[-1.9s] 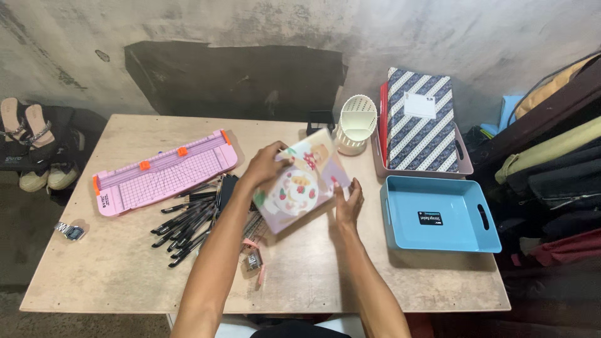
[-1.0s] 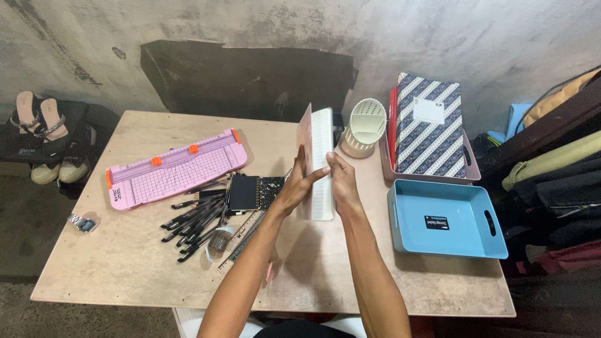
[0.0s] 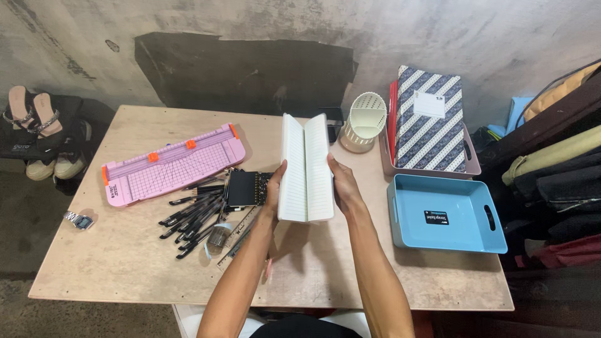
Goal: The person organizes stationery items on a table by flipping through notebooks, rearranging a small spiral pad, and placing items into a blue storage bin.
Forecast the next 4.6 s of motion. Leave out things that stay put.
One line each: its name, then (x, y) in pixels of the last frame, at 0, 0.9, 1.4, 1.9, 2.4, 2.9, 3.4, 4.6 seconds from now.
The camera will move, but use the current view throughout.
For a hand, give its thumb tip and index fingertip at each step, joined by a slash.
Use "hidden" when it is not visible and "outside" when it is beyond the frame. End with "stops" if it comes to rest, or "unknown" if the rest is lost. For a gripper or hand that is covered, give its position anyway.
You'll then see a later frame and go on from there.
pastel illustrated notebook: (306, 169) (303, 174) (310, 164) (299, 180) (295, 185) stops
left hand: (284, 162)/(306, 164) (282, 160)/(301, 158) (257, 156)/(281, 148) (270, 182)/(259, 180) (287, 184)/(293, 163) (281, 184)/(272, 166) (294, 174)/(288, 158) (272, 174)/(258, 160)
right hand: (331, 155)/(314, 161) (311, 170)/(307, 168) (344, 168)/(375, 163) (333, 185)/(345, 166) (304, 186)/(307, 169) (318, 192)/(325, 174) (300, 176)/(304, 159) (326, 190)/(343, 176)

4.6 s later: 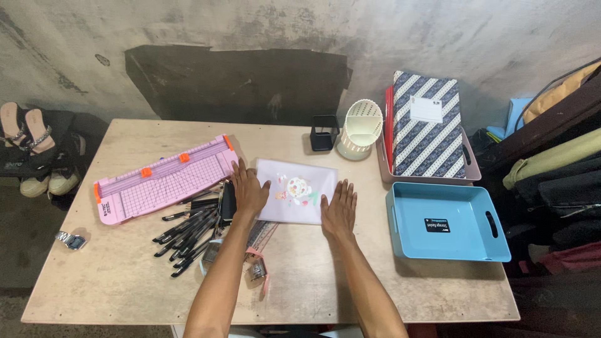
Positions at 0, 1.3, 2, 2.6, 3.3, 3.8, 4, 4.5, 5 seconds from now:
pastel illustrated notebook: (296, 192) (296, 165) (299, 189) (296, 187) (299, 188) (293, 187) (295, 189) (297, 192) (300, 193)
left hand: (269, 182)/(254, 168) (283, 159)/(287, 158) (272, 182)/(260, 169) (298, 196)/(296, 177) (276, 184)/(260, 164) (298, 183)/(291, 165) (298, 186)/(286, 165) (290, 196)/(296, 158) (299, 191)/(299, 161)
right hand: (324, 196)/(341, 182) (315, 172)/(322, 156) (337, 193)/(343, 180) (301, 198)/(303, 179) (333, 188)/(348, 169) (302, 183)/(306, 166) (304, 185)/(310, 168) (323, 209)/(340, 181) (326, 207)/(355, 179)

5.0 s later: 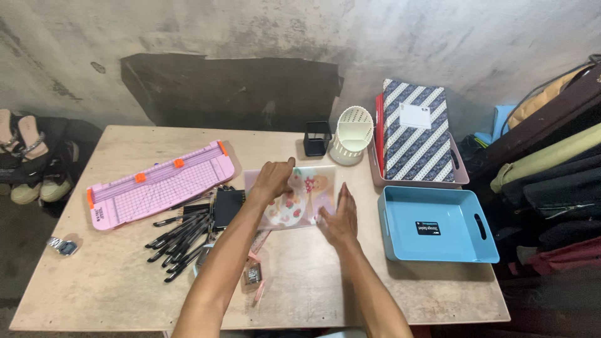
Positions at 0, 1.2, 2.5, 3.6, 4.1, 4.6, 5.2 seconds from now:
pastel illustrated notebook: (292, 197) (324, 162) (413, 137) (414, 142) stops
small black speckled spiral pad: (230, 207) (230, 207) (230, 207) (230, 207) (230, 207) (253, 207) (297, 190)
left hand: (291, 196)/(291, 166) (295, 154)/(293, 149) (391, 137)/(389, 125) (339, 157)/(340, 142) (240, 209)/(242, 179) (241, 230)/(243, 181) (291, 213)/(291, 172)
right hand: (318, 211)/(346, 183) (360, 153)/(353, 148) (433, 150)/(442, 138) (387, 160)/(387, 148) (270, 203)/(268, 178) (262, 227)/(257, 183) (306, 211)/(307, 173)

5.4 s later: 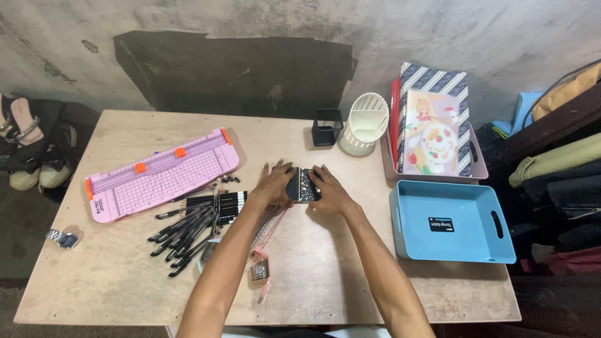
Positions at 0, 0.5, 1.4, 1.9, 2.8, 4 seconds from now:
small black speckled spiral pad: (300, 185) (296, 184) (296, 180) (291, 187) (291, 175) (306, 190)
left hand: (291, 206)/(294, 168) (308, 201)/(289, 177) (300, 188)/(291, 169) (287, 189)/(269, 169) (292, 187)/(291, 177) (295, 189)/(288, 170)
right hand: (312, 207)/(310, 172) (296, 203)/(304, 181) (300, 191)/(303, 170) (303, 190)/(313, 172) (323, 203)/(330, 183) (322, 184)/(328, 165)

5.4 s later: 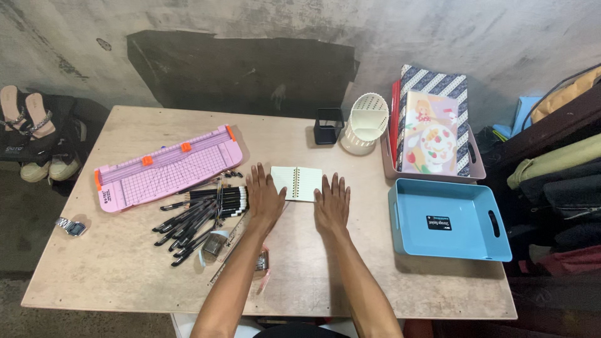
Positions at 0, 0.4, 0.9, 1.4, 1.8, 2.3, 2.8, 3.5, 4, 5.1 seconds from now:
small black speckled spiral pad: (296, 184) (305, 187) (304, 183) (309, 190) (303, 172) (275, 155) (290, 157) (369, 152) (417, 147) (412, 159)
left hand: (284, 189)/(266, 174) (299, 171)/(296, 168) (305, 191)/(301, 174) (301, 183)/(297, 174) (291, 164)/(286, 150) (260, 147)/(277, 143) (275, 151)/(287, 144) (356, 154)/(352, 143) (403, 149)/(399, 138) (328, 162)/(326, 141)
right hand: (317, 190)/(326, 177) (319, 193)/(325, 179) (323, 196)/(320, 189) (324, 199)/(324, 194) (321, 172)/(313, 167) (287, 156)/(281, 152) (303, 156)/(296, 154) (379, 156)/(383, 142) (425, 155)/(431, 141) (350, 162)/(345, 154)

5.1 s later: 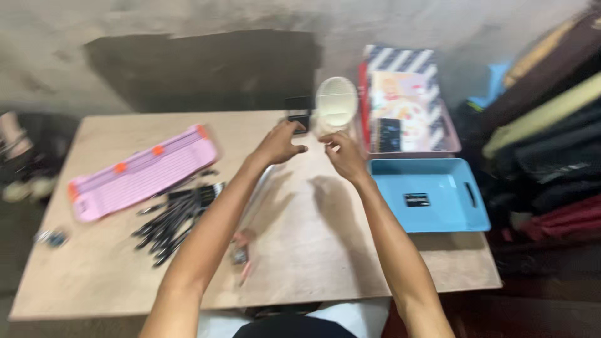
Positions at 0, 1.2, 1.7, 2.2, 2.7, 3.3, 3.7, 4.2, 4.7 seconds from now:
small clear case with pink strap: (239, 253) (246, 225) (289, 160) (292, 159) (291, 150) (274, 144) (268, 144) (275, 147) (279, 150)
small clear case with blue strap: hidden (213, 219) (260, 165) (263, 163) (237, 168) stops
left hand: (304, 149)/(301, 129) (219, 208)/(220, 198) (254, 157)/(248, 158) (259, 152)/(250, 148) (280, 145)/(285, 142) (253, 144)/(266, 142) (255, 142)/(263, 132) (264, 143)/(272, 141) (263, 148)/(272, 142)
right hand: (326, 147)/(320, 140) (261, 208)/(256, 208) (304, 162)/(302, 162) (300, 175)/(303, 167) (311, 162)/(309, 155) (296, 149)/(304, 136) (290, 144)/(293, 131) stops

